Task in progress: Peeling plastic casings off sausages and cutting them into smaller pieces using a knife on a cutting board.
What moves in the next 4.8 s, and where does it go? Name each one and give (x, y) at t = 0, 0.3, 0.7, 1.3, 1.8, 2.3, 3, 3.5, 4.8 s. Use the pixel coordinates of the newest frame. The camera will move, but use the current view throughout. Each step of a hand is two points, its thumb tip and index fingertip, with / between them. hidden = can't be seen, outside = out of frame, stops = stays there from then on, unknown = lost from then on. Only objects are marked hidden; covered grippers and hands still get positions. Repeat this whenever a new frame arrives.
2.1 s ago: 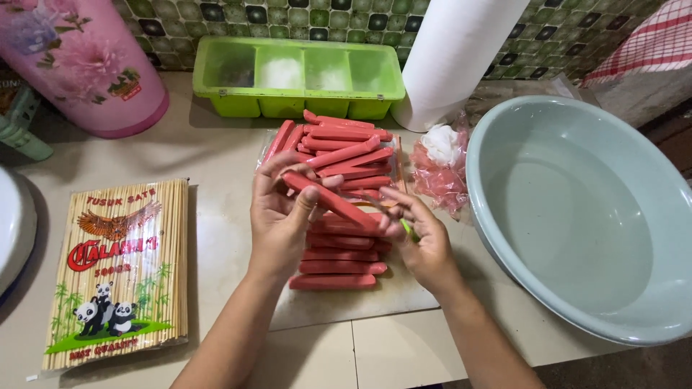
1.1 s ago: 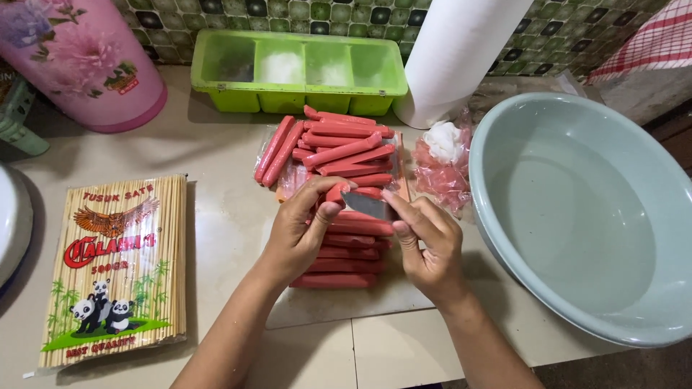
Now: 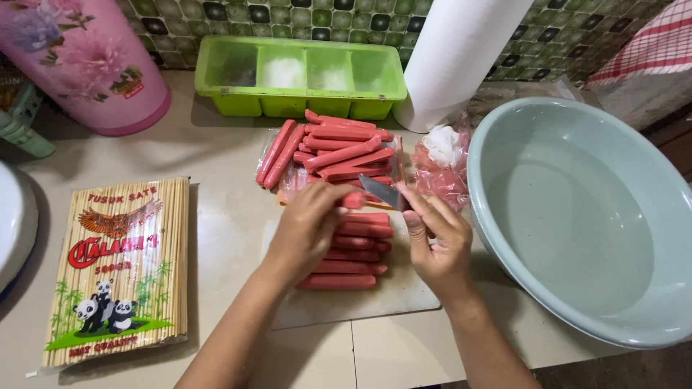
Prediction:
small knife with green handle: (394, 198) (379, 208) (378, 204) (380, 196) (378, 220) (371, 222) (380, 219) (386, 216) (375, 216)
red sausage: (341, 202) (324, 191) (326, 192) (351, 223) (341, 212) (344, 212) (346, 217) (349, 215) (344, 213)
left hand: (344, 209)/(356, 194) (326, 193)/(340, 179) (330, 196)/(344, 178) (372, 228)/(381, 217) (350, 213)/(360, 199) (355, 217)/(367, 204) (358, 219)/(362, 206) (360, 223)/(359, 204) (344, 206)/(340, 214)
right hand: (402, 213)/(392, 185) (393, 218)/(386, 195) (391, 216)/(385, 193) (391, 214)/(383, 182) (386, 223)/(373, 193) (378, 226)/(362, 198) (392, 213)/(376, 202) (394, 210)/(382, 197) (388, 221)/(370, 198)

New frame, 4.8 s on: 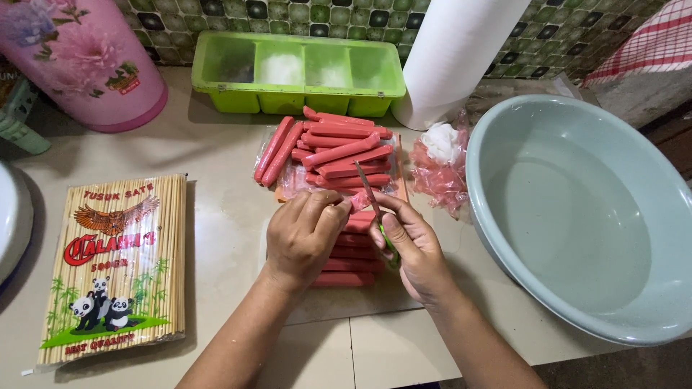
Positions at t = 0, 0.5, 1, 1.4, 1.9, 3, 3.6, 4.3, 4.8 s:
small knife with green handle: (376, 212) (383, 219) (379, 212) (377, 217) (387, 210) (412, 201) (411, 208) (402, 200) (415, 197)
red sausage: (346, 209) (350, 213) (355, 220) (357, 217) (363, 208) (366, 213) (369, 215) (368, 218) (368, 229)
left hand: (347, 201)/(342, 210) (365, 218)/(364, 190) (367, 223)/(368, 207) (358, 213)/(368, 214) (360, 208)/(366, 180) (361, 207)/(374, 203) (370, 212)/(380, 211) (385, 227)/(378, 204) (370, 213)/(378, 204)
right hand: (390, 217)/(372, 194) (391, 214)/(377, 192) (392, 222)/(377, 202) (388, 220)/(371, 204) (396, 212)/(379, 196) (403, 205)/(388, 209) (381, 214)/(383, 219) (382, 212)/(379, 214) (390, 209)/(393, 211)

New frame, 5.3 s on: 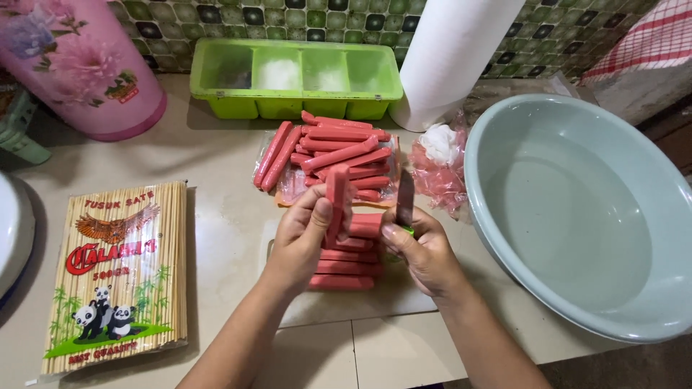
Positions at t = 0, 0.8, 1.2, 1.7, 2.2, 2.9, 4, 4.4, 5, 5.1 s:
small knife with green handle: (404, 211) (404, 200) (402, 196) (403, 201) (392, 204) (394, 208) (409, 196) (406, 197) (394, 204) (397, 201)
red sausage: (336, 203) (366, 217) (367, 216) (362, 214) (370, 218) (364, 217) (373, 207) (369, 205) stops
left hand: (328, 197)/(350, 198) (363, 219)/(372, 216) (361, 216)/(369, 218) (359, 212)/(369, 218) (377, 229)/(371, 218) (366, 223)/(362, 213) (370, 220)/(376, 199) (353, 207)/(371, 200) (359, 211)/(368, 194) (366, 220)/(372, 197)
right hand: (383, 225)/(383, 226) (381, 212)/(389, 219) (383, 204)/(390, 215) (377, 209)/(377, 215) (368, 219)/(363, 208) (369, 220)/(379, 220) (380, 206)/(390, 211) (375, 214)/(383, 217) (366, 213)/(374, 218) (367, 210)/(376, 219)

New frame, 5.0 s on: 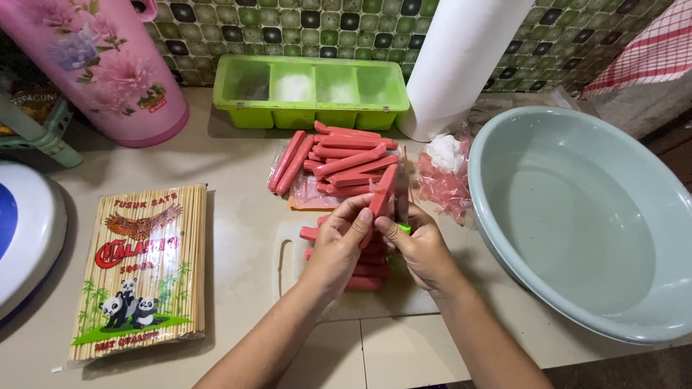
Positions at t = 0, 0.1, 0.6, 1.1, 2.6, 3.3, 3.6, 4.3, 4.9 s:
small knife with green handle: (402, 205) (405, 203) (409, 205) (381, 218) (401, 206) (417, 196) (445, 187) (426, 184) (423, 188)
red sausage: (378, 203) (378, 204) (373, 205) (363, 197) (356, 201) (360, 204) (342, 190) (358, 237) (353, 244)
clear pinkish plastic casing: hidden (391, 207) (390, 205) (370, 204) (377, 210) (383, 212) (404, 196) hidden hidden
left hand: (369, 211)/(377, 195) (376, 218)/(382, 197) (366, 210)/(372, 192) (367, 213)/(362, 189) (360, 206)/(364, 193) (356, 206)/(361, 193) (342, 191)/(349, 176) (354, 255)/(361, 232) (359, 273)/(361, 243)
right hand: (376, 213)/(384, 218) (377, 211)/(385, 219) (386, 218)/(389, 228) (364, 229)/(371, 223) (384, 218)/(383, 222) (395, 205)/(397, 207) (424, 191)/(428, 195) (425, 193)/(439, 175) (426, 200)/(465, 165)

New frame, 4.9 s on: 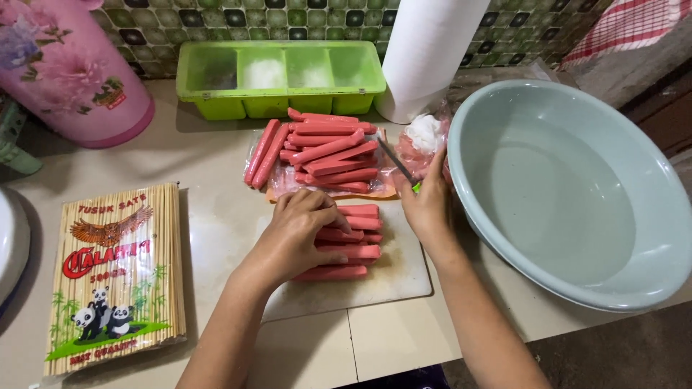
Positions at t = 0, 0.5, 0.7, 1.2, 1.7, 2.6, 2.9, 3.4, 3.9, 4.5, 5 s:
small knife with green handle: (404, 172) (415, 167) (416, 167) (410, 171) (404, 160) (356, 194) (356, 195) (351, 194) (371, 186) (349, 216) (344, 206)
red sausage: (262, 150) (262, 150) (262, 150) (263, 151) (244, 157) (297, 192) (296, 193) (298, 197) (331, 213) (330, 209) (323, 209)
left hand: (343, 263)/(342, 233) (333, 212)/(334, 200) (278, 183)/(267, 170) (263, 185)/(244, 168) (250, 164)/(237, 157) (320, 193)/(311, 176) (319, 192)/(310, 178) (324, 196)/(313, 184) (340, 218)/(342, 203) (331, 209)/(342, 195) (338, 210)/(342, 199)
right hand: (409, 184)/(446, 145) (409, 178)/(416, 158) (410, 178)/(416, 161) (402, 178)/(398, 163) (400, 179)/(407, 150) (371, 206)/(355, 187) (372, 206)/(356, 185) (365, 207)/(350, 183) (381, 198)/(378, 162) (356, 220)/(340, 189) (359, 217)/(343, 197)

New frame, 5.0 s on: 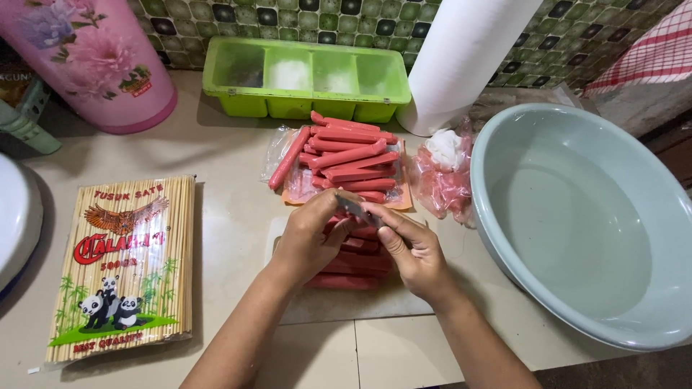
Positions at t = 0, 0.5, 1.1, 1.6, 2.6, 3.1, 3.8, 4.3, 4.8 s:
small knife with green handle: (367, 216) (376, 213) (381, 208) (397, 202) (388, 215) (380, 216) (388, 211) (420, 216) (429, 190)
red sausage: (344, 216) (349, 215) (353, 212) (351, 198) (359, 215) (358, 222) (336, 202) (288, 181) (282, 181)
left hand: (358, 218)/(365, 209) (353, 211)/(362, 203) (355, 219)/(361, 199) (350, 203)/(360, 179) (380, 227)/(373, 196) (373, 219)/(370, 201) (322, 195)/(329, 197) (227, 173)/(236, 173) (219, 178)/(230, 174)
right hand: (381, 229)/(366, 206) (388, 219)/(374, 199) (394, 221)/(379, 199) (404, 211)/(387, 185) (396, 218)/(379, 193) (394, 225)/(376, 205) (397, 214)/(380, 197) (420, 200)/(410, 183) (434, 191)/(430, 172)

